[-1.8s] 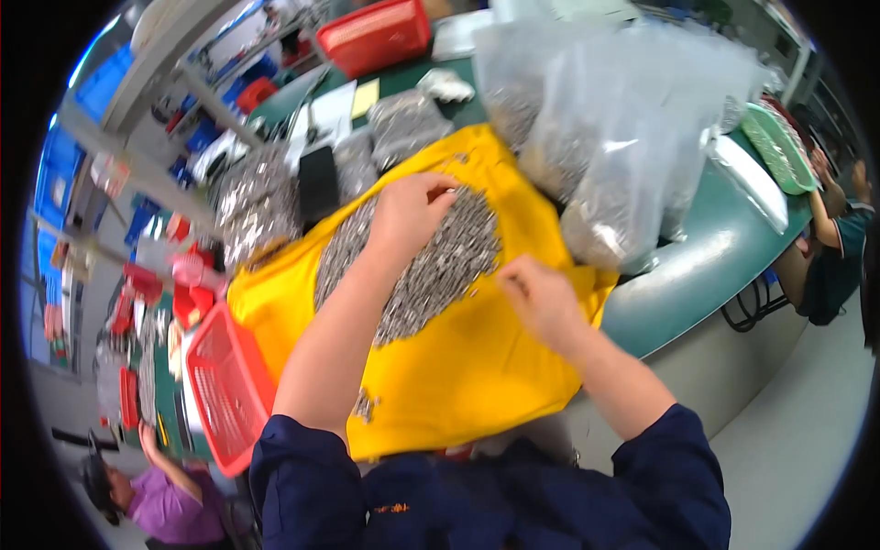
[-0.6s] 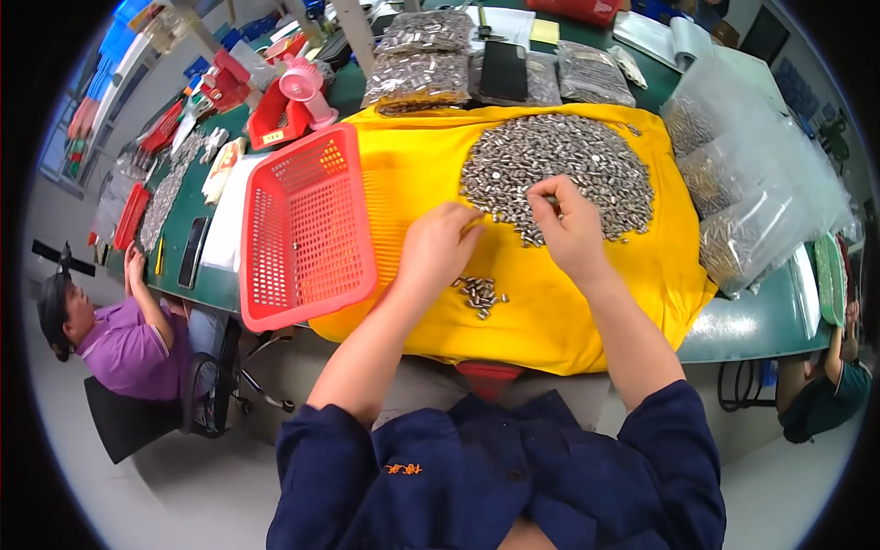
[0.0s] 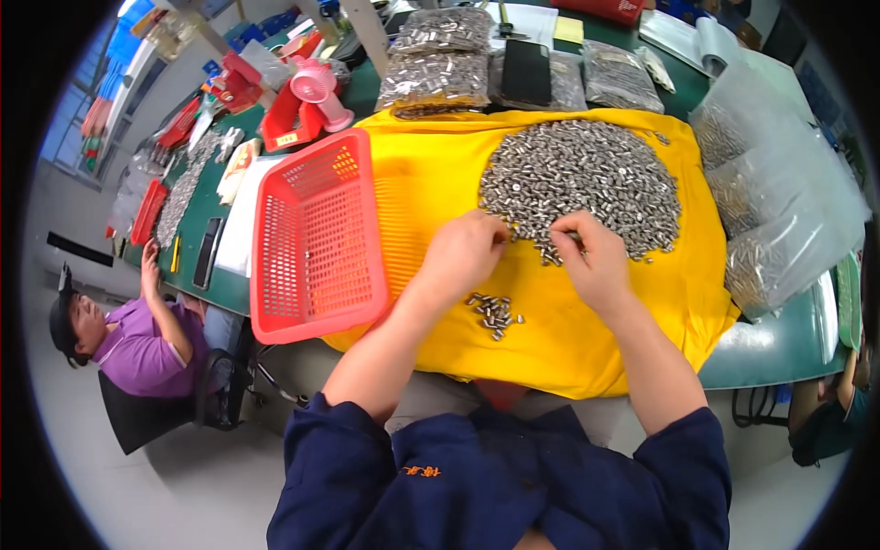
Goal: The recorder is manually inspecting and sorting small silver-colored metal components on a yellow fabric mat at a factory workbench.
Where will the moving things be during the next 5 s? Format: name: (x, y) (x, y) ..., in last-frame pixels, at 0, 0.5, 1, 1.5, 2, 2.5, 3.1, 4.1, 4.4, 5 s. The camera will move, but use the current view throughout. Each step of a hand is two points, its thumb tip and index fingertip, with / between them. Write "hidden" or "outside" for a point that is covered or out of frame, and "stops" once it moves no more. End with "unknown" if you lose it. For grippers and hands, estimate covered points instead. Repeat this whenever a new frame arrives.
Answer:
thin metal pin gauge: (569, 235) (574, 233) (561, 244) (556, 244) (562, 243) (562, 247) (558, 251) (582, 226) (578, 229) (557, 246)
small silver metal component: hidden (528, 230) (543, 244) (541, 246) (526, 233) (537, 242) (540, 247) hidden hidden hidden
left hand: (500, 242)/(501, 236) (521, 231)/(528, 222) (533, 246)/(540, 236) (528, 245)/(535, 238) (522, 235)/(528, 221) (527, 243)/(533, 231) (531, 248)/(534, 236) (514, 242)/(504, 234) (509, 247)/(509, 242) (522, 249)/(524, 237)
right hand: (556, 237)/(558, 232) (562, 235)/(561, 232) (557, 248)/(560, 243) (553, 249)/(559, 246) (557, 247)/(559, 241) (555, 250)/(557, 243) (554, 252)/(559, 248) (571, 225)/(575, 221) (566, 230)/(570, 227) (548, 249)/(549, 245)

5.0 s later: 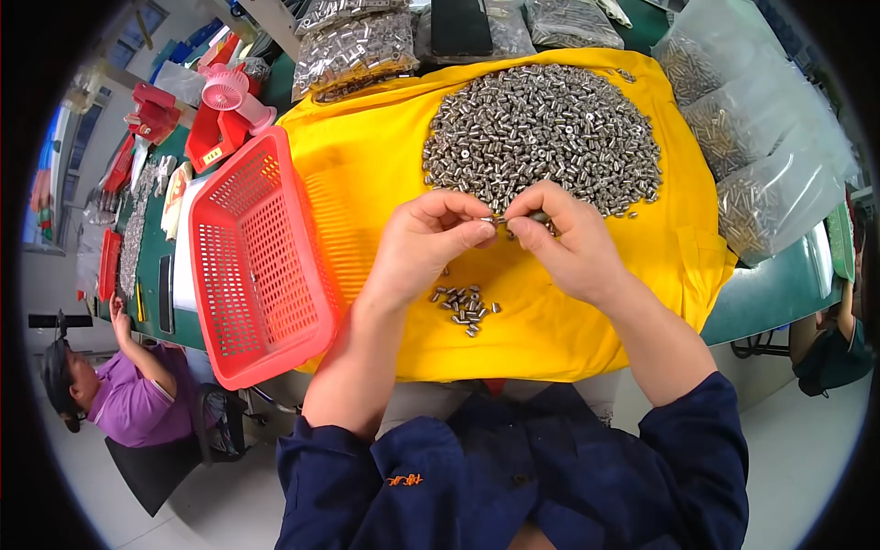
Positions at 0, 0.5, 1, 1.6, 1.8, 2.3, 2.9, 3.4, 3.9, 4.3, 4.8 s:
thin metal pin gauge: (524, 217) (513, 227) (528, 215) (521, 222) (519, 223) (505, 238) (550, 188) (542, 194) (523, 221) (523, 221) (531, 217)
small silver metal component: (490, 220) (494, 227) (487, 215) (499, 222) (496, 224) (466, 241) hidden hidden hidden hidden hidden
small silver metal component: hidden hidden hidden hidden hidden hidden hidden (486, 225) (493, 223) (498, 221) (505, 222)
left hand: (483, 226)/(484, 212) (491, 230)/(490, 224) (480, 213)/(486, 203) (491, 227)/(493, 214) (488, 228)/(490, 215) (458, 244)/(457, 234) (467, 267)/(464, 254) (482, 233)/(481, 223) (486, 224)/(492, 213) (487, 225)/(494, 212) (502, 233)/(503, 212)
right hand: (514, 223)/(514, 217) (512, 230)/(518, 226) (519, 219)/(519, 213) (516, 227)/(521, 223) (513, 228)/(521, 223) (511, 232)/(513, 228) (535, 194)/(535, 189) (530, 201)/(532, 195) (515, 225)/(519, 221) stops

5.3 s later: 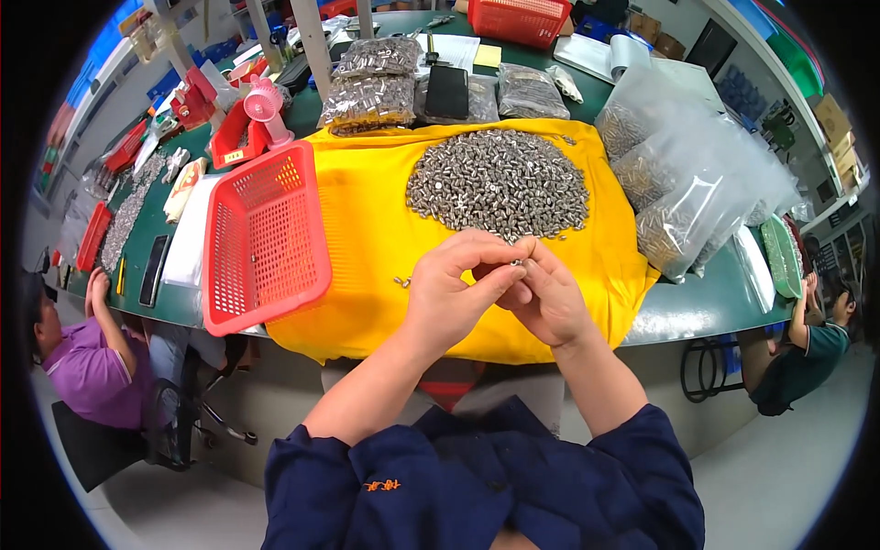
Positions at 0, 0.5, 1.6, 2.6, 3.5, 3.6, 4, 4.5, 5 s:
thin metal pin gauge: (525, 264) (517, 290) (510, 260) (618, 287) (616, 302) (618, 303) (628, 286) (501, 208) (490, 226)
small silver metal component: (517, 263) (508, 290) hidden hidden hidden hidden hidden hidden hidden
left hand: (511, 272)/(514, 255) (501, 297)/(503, 285) (435, 332)/(449, 322) (504, 158)/(497, 148) (502, 112)/(505, 107) (504, 101)/(507, 95) (452, 168)/(450, 159) (460, 240)/(458, 230) (459, 241)/(454, 237)
right hand: (523, 258)/(515, 261) (518, 286)/(508, 295) (509, 264)/(506, 263) (615, 286)/(614, 285) (609, 305)/(612, 299) (610, 305)/(613, 299) (620, 288)/(620, 285) (491, 210)/(492, 205) (481, 231)/(482, 224)

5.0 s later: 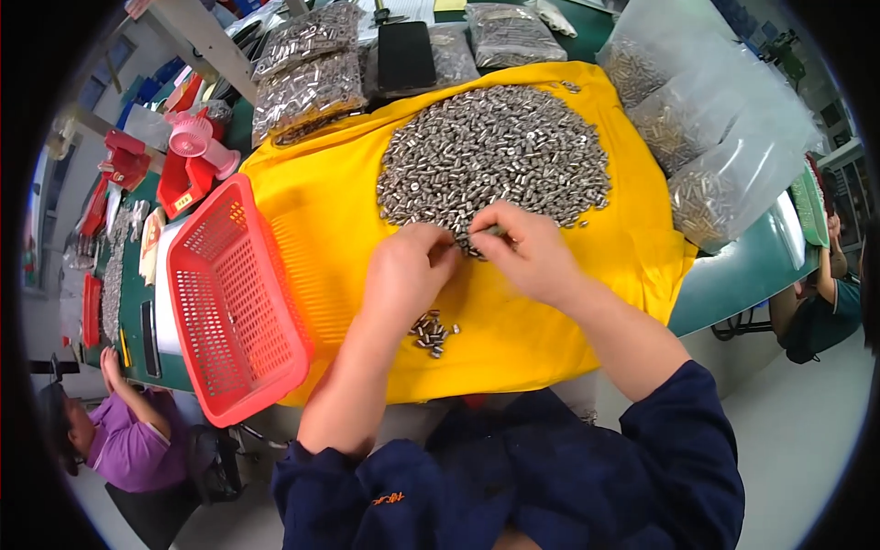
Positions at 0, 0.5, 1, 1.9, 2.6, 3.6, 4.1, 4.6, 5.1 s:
thin metal pin gauge: (488, 231) (492, 239) (482, 251) (493, 237) (504, 227) (504, 221) (503, 223) (493, 242) (490, 241)
small silver metal component: hidden (464, 251) (465, 254) (461, 243) (443, 229) hidden hidden hidden hidden
left hand: (453, 251)/(446, 245) (456, 258)/(457, 241) (456, 260)/(460, 248) (454, 245)/(455, 232) (438, 234)/(441, 222) (473, 270)/(478, 259) (463, 257)/(462, 246) (458, 252)/(462, 240) (453, 247)/(460, 237)
right hand: (478, 240)/(478, 230) (485, 246)/(480, 241) (479, 256)/(484, 248) (488, 244)/(488, 235) (494, 235)/(496, 229) (497, 228)/(496, 219) (493, 231)/(493, 225) (485, 248)/(490, 242) (486, 247)/(490, 239)

